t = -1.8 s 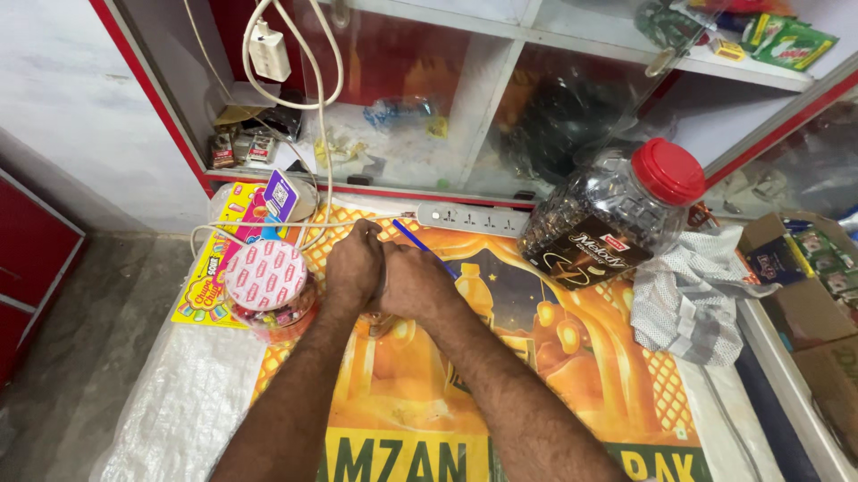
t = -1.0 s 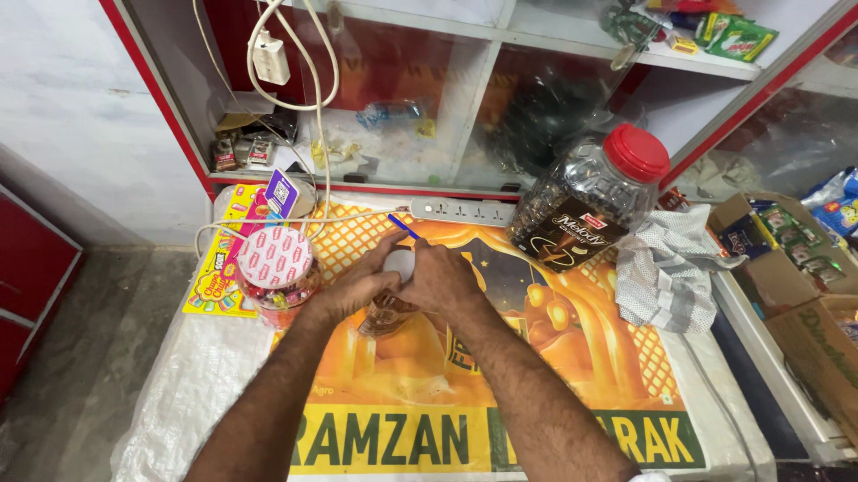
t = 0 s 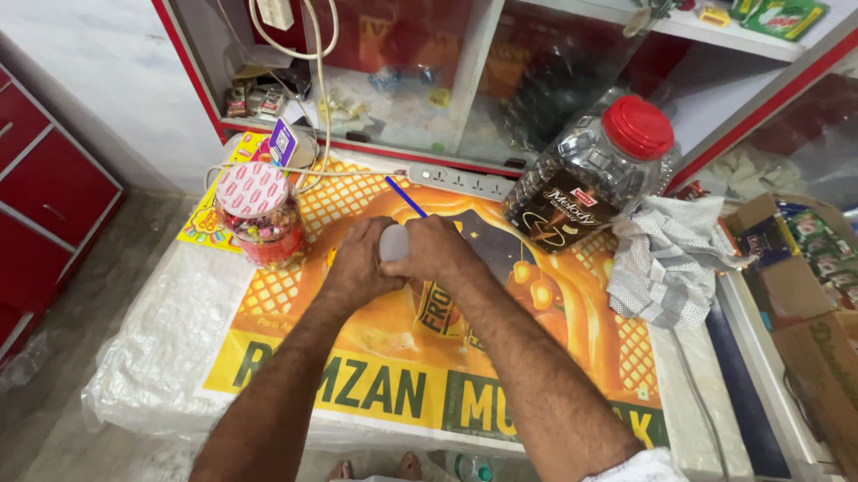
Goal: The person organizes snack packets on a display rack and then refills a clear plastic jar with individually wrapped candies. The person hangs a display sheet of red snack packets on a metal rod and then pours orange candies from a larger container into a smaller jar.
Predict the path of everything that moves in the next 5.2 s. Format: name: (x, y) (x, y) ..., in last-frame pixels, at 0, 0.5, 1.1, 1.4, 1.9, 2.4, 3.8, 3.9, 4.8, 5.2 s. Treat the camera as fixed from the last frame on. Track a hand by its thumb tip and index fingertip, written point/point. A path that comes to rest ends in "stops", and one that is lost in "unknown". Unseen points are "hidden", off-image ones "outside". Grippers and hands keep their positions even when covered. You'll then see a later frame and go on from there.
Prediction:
small clear plastic jar with orange label: (394, 274) (383, 278) (370, 278) (352, 275) (344, 269) stops
round white jar lid: (394, 244) (385, 250) (377, 245) (355, 243) (342, 232) (340, 218) (342, 218) (344, 216) (342, 226) (338, 234)
left hand: (403, 278)/(393, 224) (393, 278)/(384, 224) (391, 274)/(372, 214) (370, 275)/(353, 204) (360, 267)/(343, 198) (359, 264)/(333, 184) (335, 229)/(340, 209) (328, 226)/(342, 206) (314, 221)/(326, 186) (319, 195)/(329, 193)
right hand: (390, 272)/(410, 246) (383, 281)/(392, 233) (376, 278)/(369, 223) (352, 273)/(346, 227) (334, 254)/(336, 224) (325, 226)/(345, 215) (349, 203)/(354, 208) (352, 200)/(355, 206) (339, 239)/(345, 202) (342, 265)/(336, 223)

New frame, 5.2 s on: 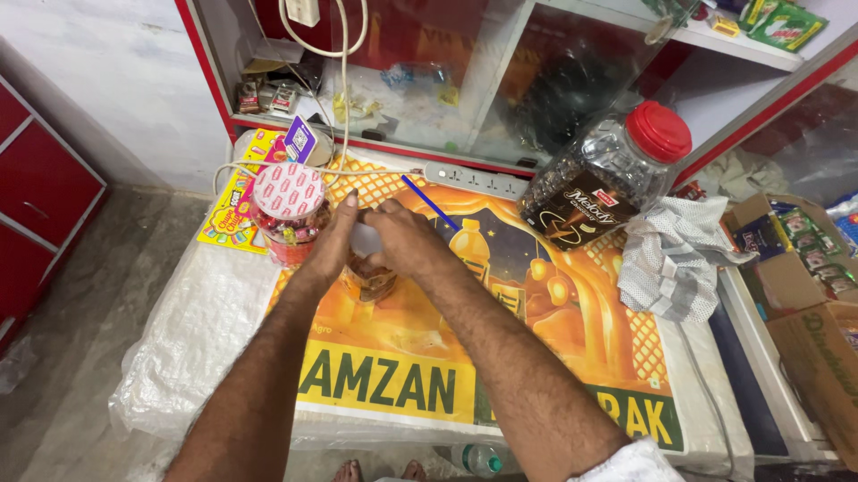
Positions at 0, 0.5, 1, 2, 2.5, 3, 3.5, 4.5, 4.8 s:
round white jar lid: (366, 238) (367, 239) (370, 237) (365, 234) (366, 235) (371, 229) (364, 219) (382, 215) (380, 212)
left hand: (348, 199)/(352, 196) (350, 212)/(354, 199) (358, 225)/(359, 197) (355, 224)/(356, 192) (358, 225)/(360, 194) (355, 209)/(361, 199) (371, 245)/(370, 208) (368, 224)/(370, 212) (367, 220)/(369, 211)
right hand: (372, 271)/(365, 228) (377, 265)/(363, 223) (374, 268)/(359, 217) (369, 261)/(355, 211) (370, 263)/(357, 211) (367, 249)/(365, 212) (364, 199)/(375, 209) (397, 185)/(403, 196) (399, 193)/(404, 198)

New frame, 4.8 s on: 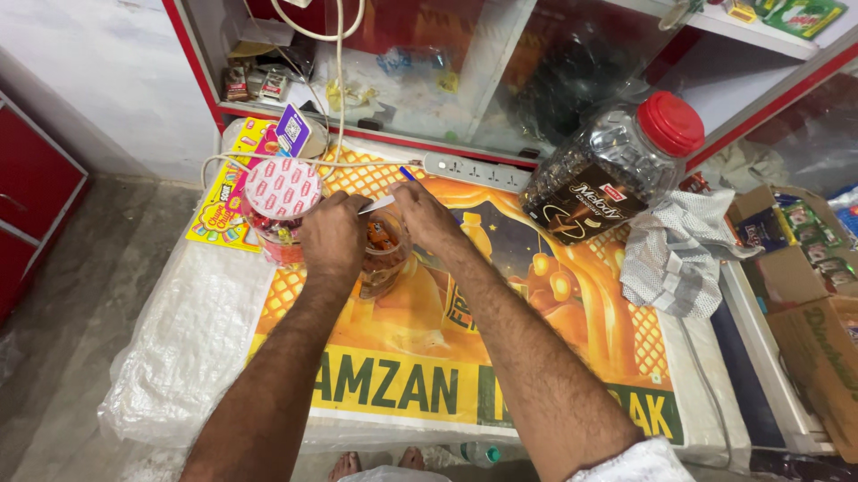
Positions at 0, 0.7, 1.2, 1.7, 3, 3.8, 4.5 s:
small clear plastic jar with orange label: (382, 257) (381, 256) (381, 263) (383, 263) (451, 267) (433, 262) (442, 235)
round white jar lid: (377, 205) (374, 187) (369, 180) (367, 186) (358, 207) stops
left hand: (363, 213)/(364, 203) (373, 197)/(362, 196) (379, 194)/(365, 186) (375, 199)/(363, 208) (429, 250)/(408, 238) (403, 238)/(390, 247) (459, 236)/(434, 207)
right hand: (396, 184)/(400, 188) (398, 189)/(413, 187) (372, 240)/(390, 192) (369, 264)/(388, 203) (495, 267)/(485, 273) (478, 257)/(461, 258) (471, 224)/(435, 249)

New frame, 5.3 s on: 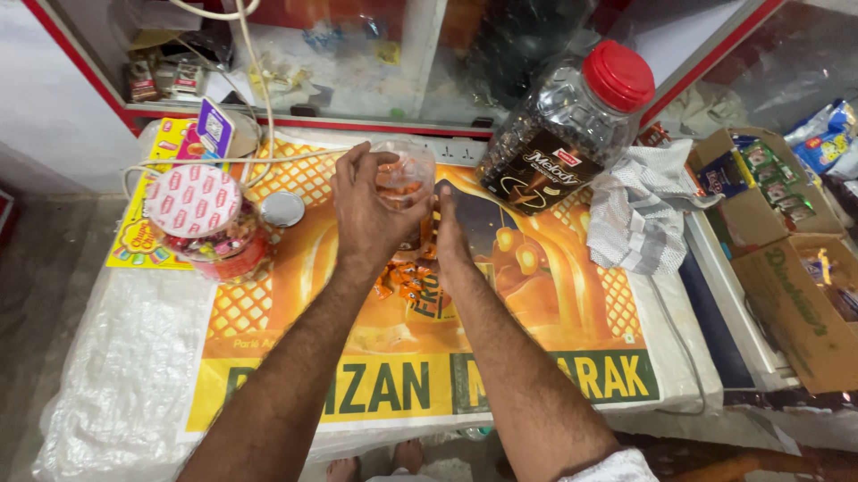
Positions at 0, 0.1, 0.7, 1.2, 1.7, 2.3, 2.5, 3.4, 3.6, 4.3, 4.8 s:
small clear plastic jar with orange label: (405, 195) (399, 192) (410, 198) (388, 196) (410, 175) (427, 159) (402, 180) (467, 198) (498, 216) (500, 260) (500, 260)
left hand: (426, 198)/(390, 160) (424, 195)/(387, 157) (430, 224)/(375, 155) (403, 214)/(362, 162) (385, 203)/(373, 175) (372, 195)/(363, 177) (383, 202)/(362, 177) (435, 187)/(421, 204) (467, 214)/(453, 220) (465, 235)/(460, 213) (421, 258)/(414, 240)
right hand: (447, 192)/(421, 204) (443, 191)/(420, 199) (464, 191)/(446, 202) (379, 243)/(416, 184) (389, 232)/(442, 172) (412, 185)/(463, 168) (413, 186)/(438, 190) (477, 179)/(501, 167) (523, 200)/(536, 198) (480, 206)/(493, 176) (437, 257)/(424, 233)

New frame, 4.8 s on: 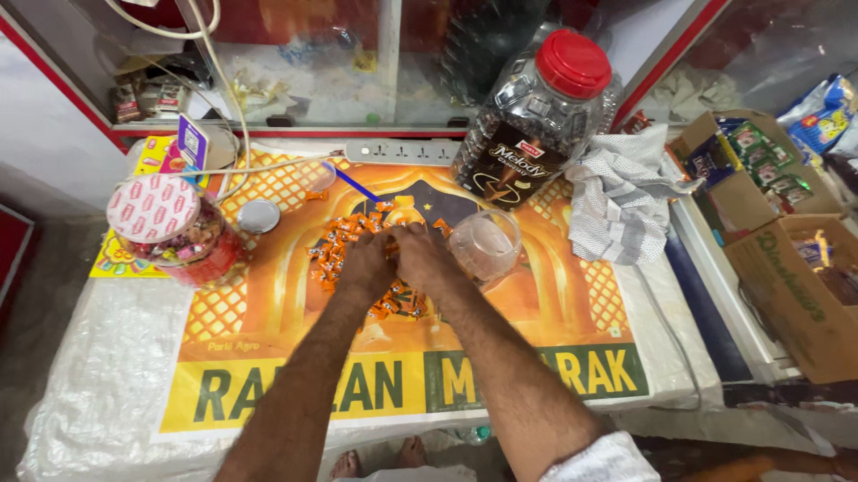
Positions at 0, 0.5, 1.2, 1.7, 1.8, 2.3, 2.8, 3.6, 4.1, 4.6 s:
small clear plastic jar with orange label: (481, 250) (481, 250) (481, 250) (481, 250) (481, 250) (481, 250) (481, 250) (464, 259) (457, 261) (436, 250)
handful of orange wrapped candies: hidden hidden (371, 262) (379, 264) (377, 261) (375, 259) (404, 247) (499, 220) (471, 227) (447, 214)
left hand: (395, 258)/(387, 241) (377, 270)/(372, 249) (353, 266)/(363, 252) (373, 270)/(374, 258) (374, 266)/(371, 256) (359, 235)/(371, 242) (384, 234)/(386, 234) (458, 234)/(449, 237) (457, 231)/(447, 226) (444, 222)/(428, 224)
right hand: (407, 256)/(394, 233) (382, 269)/(380, 241) (377, 279)/(379, 254) (379, 279)/(385, 254) (378, 276)/(383, 252) (379, 250)/(374, 241) (401, 225)/(397, 225) (480, 218)/(484, 216) (461, 232)/(459, 226) (448, 223)/(442, 211)

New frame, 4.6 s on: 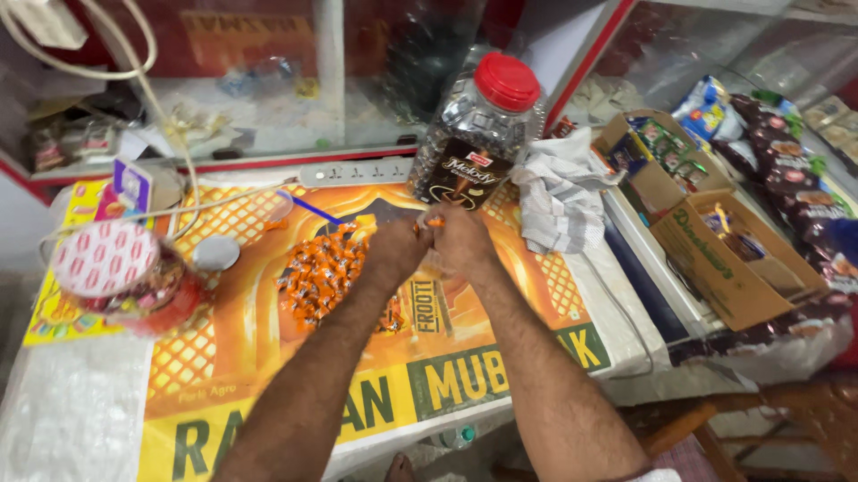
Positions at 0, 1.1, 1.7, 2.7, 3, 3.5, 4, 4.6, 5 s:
small clear plastic jar with orange label: (432, 257) (136, 449) (153, 435) (181, 418) (162, 420) (174, 418) (178, 418) (182, 417) (180, 430)
handful of orange wrapped candies: (434, 222) (172, 353) (174, 329) (209, 312) (222, 311) (191, 323) (178, 333) (160, 347) (147, 357)
left hand: (432, 230)/(415, 234) (185, 356)/(166, 364) (174, 346)/(161, 334) (179, 355)/(186, 338) (165, 357)/(169, 340) (170, 357)/(172, 341) (170, 357)/(173, 340) (169, 361)/(176, 344) (120, 343)/(143, 339)
right hand: (437, 231)/(429, 219) (177, 364)/(162, 354) (166, 352)/(168, 334) (200, 327)/(198, 316) (209, 315)/(215, 318) (182, 325)/(196, 317) (190, 337)/(197, 333) (194, 338)/(184, 329) (145, 386)/(134, 355)

